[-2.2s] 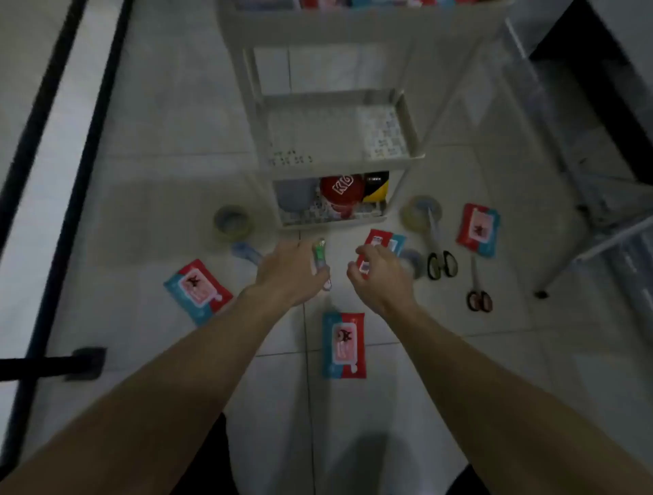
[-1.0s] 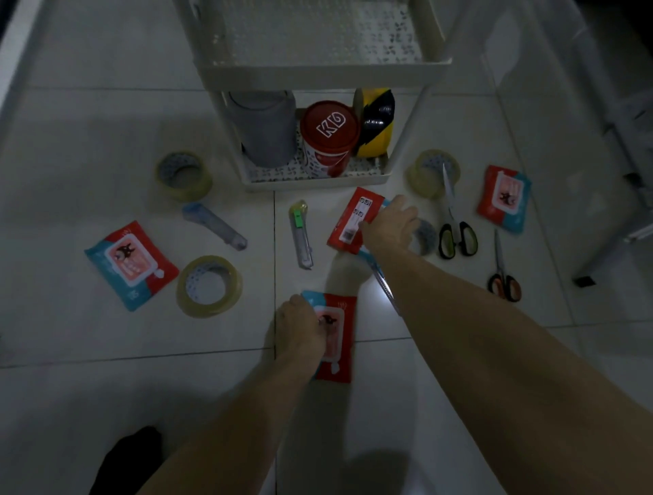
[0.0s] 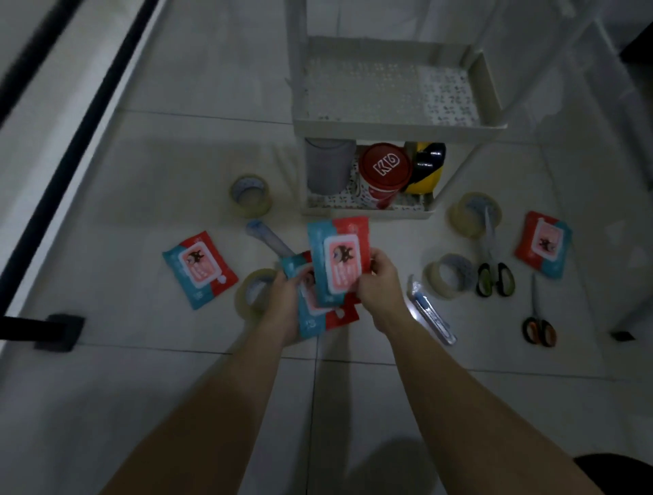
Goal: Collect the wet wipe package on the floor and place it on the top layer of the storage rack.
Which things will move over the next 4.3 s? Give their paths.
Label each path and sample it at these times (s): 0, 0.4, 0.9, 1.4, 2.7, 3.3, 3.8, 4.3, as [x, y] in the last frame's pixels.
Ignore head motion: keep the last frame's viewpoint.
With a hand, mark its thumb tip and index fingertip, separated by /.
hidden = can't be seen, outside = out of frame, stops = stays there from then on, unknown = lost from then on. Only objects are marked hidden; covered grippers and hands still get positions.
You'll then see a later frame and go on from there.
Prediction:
red and teal wet wipe pack: [320, 304] [276, 320] hidden hidden [488, 279] hidden hidden hidden
red and teal wet wipe pack: [339, 259] [261, 288] [148, 298] [230, 269] [472, 277] hidden hidden hidden
red and teal wet wipe pack: [200, 269] [200, 269] [193, 258] [262, 220] [477, 240] [375, 240] [333, 184] outside
red and teal wet wipe pack: [544, 244] [544, 244] [544, 244] [544, 244] [549, 240] [417, 239] [375, 169] outside
left hand: [308, 269]/[316, 266] [265, 269]/[257, 268] [146, 281]/[145, 279] [220, 252]/[224, 239] [487, 228]/[473, 226] [384, 194]/[382, 205] [386, 132]/[367, 129] outside
right hand: [359, 278]/[352, 257] [291, 280]/[281, 277] [190, 269]/[212, 254] [258, 222]/[263, 207] [528, 241]/[564, 249] [407, 250]/[404, 234] [371, 174]/[375, 155] unknown

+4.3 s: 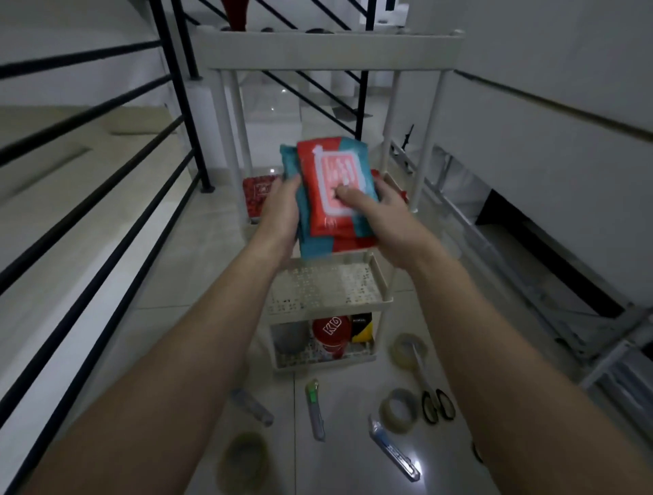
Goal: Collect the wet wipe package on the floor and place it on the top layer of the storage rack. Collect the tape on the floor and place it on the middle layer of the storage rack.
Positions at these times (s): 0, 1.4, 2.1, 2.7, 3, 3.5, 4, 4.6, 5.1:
red and teal wet wipe pack: [309, 209] [337, 190] stops
red and teal wet wipe pack: [338, 186] [371, 187] stops
clear tape roll: [399, 409] [399, 409] [402, 407] [373, 410] [358, 403] [341, 386] [318, 332] [320, 290] [348, 283]
yellowish tape roll: [408, 351] [408, 351] [408, 351] [403, 350] [393, 345] [379, 362] [352, 320] [352, 269] [356, 270]
left hand: [303, 177]/[318, 181] [355, 269]/[354, 280] [401, 394]/[387, 386] [364, 395]/[354, 394] [358, 387]/[347, 389] [337, 368]/[329, 365] [322, 321]/[316, 314] [323, 290]/[310, 276] [345, 278]/[354, 278]
right hand: [337, 196]/[345, 189] [373, 286]/[372, 285] [409, 363]/[411, 354] [404, 360]/[403, 346] [401, 350]/[401, 344] [383, 368]/[379, 360] [360, 332]/[358, 322] [357, 280]/[353, 269] [351, 292]/[353, 281]

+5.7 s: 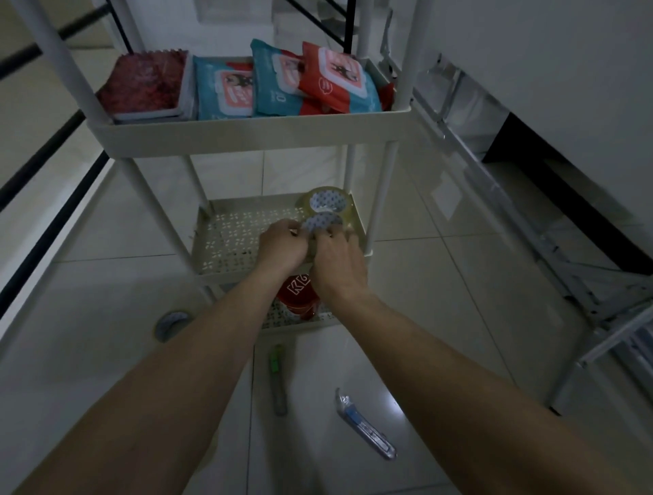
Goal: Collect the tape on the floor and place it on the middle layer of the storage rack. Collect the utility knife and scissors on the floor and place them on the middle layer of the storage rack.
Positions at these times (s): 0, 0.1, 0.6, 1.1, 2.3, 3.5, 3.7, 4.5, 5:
clear tape roll: [322, 230] [326, 210] [329, 195] stops
yellowish tape roll: hidden hidden hidden hidden [118, 425] [278, 212] [279, 213] [279, 220] [279, 220]
yellowish tape roll: [173, 328] [173, 328] [173, 328] [173, 328] [170, 335] [312, 229] [288, 206] [281, 196] [281, 196]
left hand: [306, 224]/[303, 228] [304, 212]/[303, 216] [295, 208]/[296, 210] [242, 243]/[252, 252] [143, 433]/[139, 417] [256, 227]/[263, 211] [229, 226]/[234, 207] [244, 224]/[247, 222] [214, 339]/[215, 348]
right hand: [326, 253]/[321, 229] [328, 246]/[324, 218] [331, 212]/[328, 194] [261, 244]/[271, 220] [164, 369]/[160, 351] [303, 245]/[308, 236] [282, 226]/[282, 210] [264, 231]/[267, 215] [268, 351]/[276, 339]

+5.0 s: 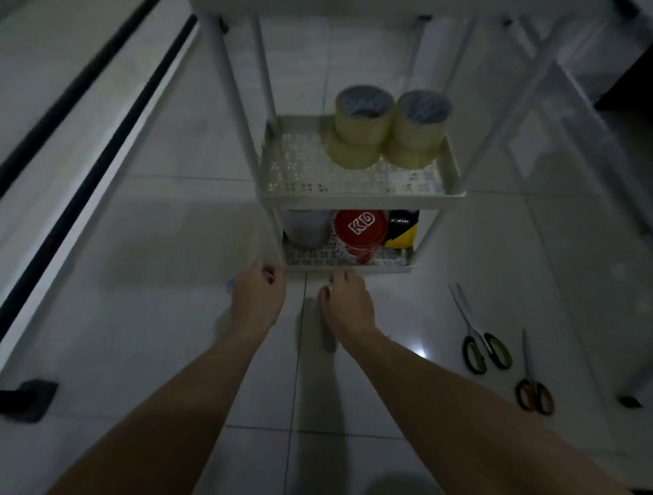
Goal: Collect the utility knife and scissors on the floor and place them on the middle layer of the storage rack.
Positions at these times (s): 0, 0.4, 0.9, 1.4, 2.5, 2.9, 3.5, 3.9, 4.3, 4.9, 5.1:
green utility knife: [324, 307] [322, 301] [298, 237] [291, 137] [304, 161] [308, 169] stops
blue utility knife: [256, 300] [251, 299] [251, 288] [261, 252] [303, 137] [287, 155] stops
blue utility knife in shiny wrapper: [409, 373] [409, 373] [409, 373] [409, 373] [409, 373] [409, 373] [406, 355] [388, 320] [392, 258] [312, 141] [311, 139]
green-handled scissors: [477, 334] [477, 334] [477, 334] [477, 334] [477, 334] [477, 334] [472, 329] [462, 331] [431, 324] [408, 197] [394, 163]
left hand: [275, 266]/[275, 275] [274, 300]/[241, 291] [267, 304]/[262, 304] [277, 275]/[271, 266] [311, 148]/[278, 131] [412, 289]/[410, 298] [426, 368]/[406, 368] [403, 330]/[392, 331] [411, 269]/[399, 264] [321, 162]/[313, 141] [312, 155]/[304, 149]
right hand: [325, 288]/[333, 277] [325, 304]/[330, 289] [297, 243]/[290, 214] [289, 149]/[300, 145] [384, 234]/[386, 218] [438, 325]/[436, 313] [467, 352]/[481, 344] [454, 346]/[485, 350] [424, 351]/[450, 338] [412, 244]/[438, 211] [405, 204]/[432, 168]

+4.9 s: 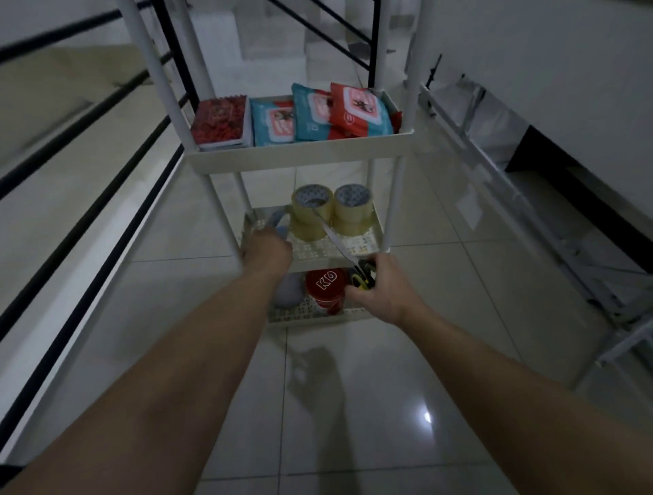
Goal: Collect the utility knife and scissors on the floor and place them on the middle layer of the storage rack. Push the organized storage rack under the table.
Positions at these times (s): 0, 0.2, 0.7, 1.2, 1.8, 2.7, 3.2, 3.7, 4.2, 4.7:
green-handled scissors: [349, 257] [337, 234] [338, 240] [338, 247] [332, 246] [332, 246] [332, 246] [332, 246] hidden hidden
orange-handled scissors: [486, 399] [486, 399] [486, 399] [484, 398] [482, 396] [357, 289] [331, 243] [340, 244] [340, 244] hidden
white tiered storage rack: [304, 168] [304, 168] [304, 168] [304, 168] [304, 168] [304, 168] [304, 168] [304, 168] [304, 168] [305, 113]
left hand: [283, 240]/[277, 226] [277, 235]/[272, 231] [285, 226]/[284, 234] [330, 246]/[327, 253] [445, 374]/[434, 363] [319, 317]/[307, 317] [228, 283]/[229, 291] [188, 204]/[208, 210] outside outside
right hand: [344, 289]/[363, 265] [339, 263]/[356, 237] [330, 257]/[341, 225] [343, 250]/[346, 245] [469, 397]/[496, 398] [359, 311]/[360, 293] [332, 245]/[329, 232] [383, 189]/[404, 183] [383, 12]/[424, 27] outside

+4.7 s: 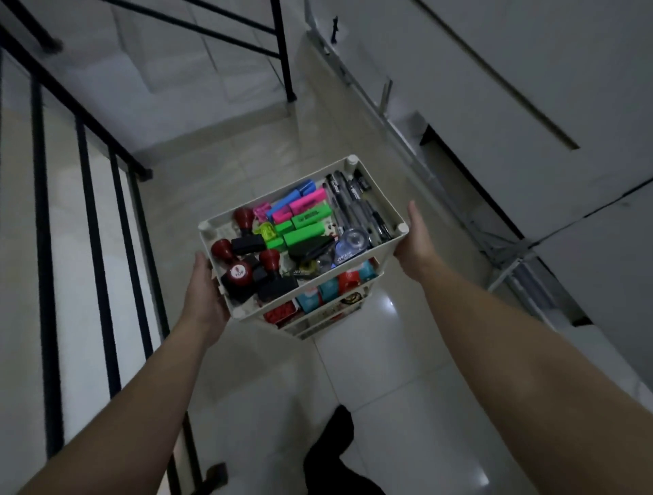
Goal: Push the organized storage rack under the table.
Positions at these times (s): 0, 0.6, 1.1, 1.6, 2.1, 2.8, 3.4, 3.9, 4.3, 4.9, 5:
white tiered storage rack: [306, 250] [315, 244] [345, 229] [386, 226] [380, 221] [406, 218] [413, 209] [412, 209] [410, 215] [412, 218] [414, 222]
left hand: [205, 251]/[244, 249] [222, 226]/[240, 232] [272, 165]/[285, 179] [349, 129]/[352, 149] [355, 103]/[358, 129] [384, 86]/[389, 106] [385, 81]/[392, 103] [388, 83]/[393, 104] [378, 92]/[382, 115] [383, 92]/[386, 118] [388, 92]/[392, 114]
right hand: [406, 204]/[376, 221] [395, 207]/[369, 220] [422, 223]/[401, 229] [456, 243]/[433, 245] [445, 210]/[429, 216] [501, 166]/[469, 187] [521, 150]/[488, 182] [531, 143]/[498, 179] [516, 166]/[487, 195] [517, 160]/[481, 183] [516, 174]/[479, 187]

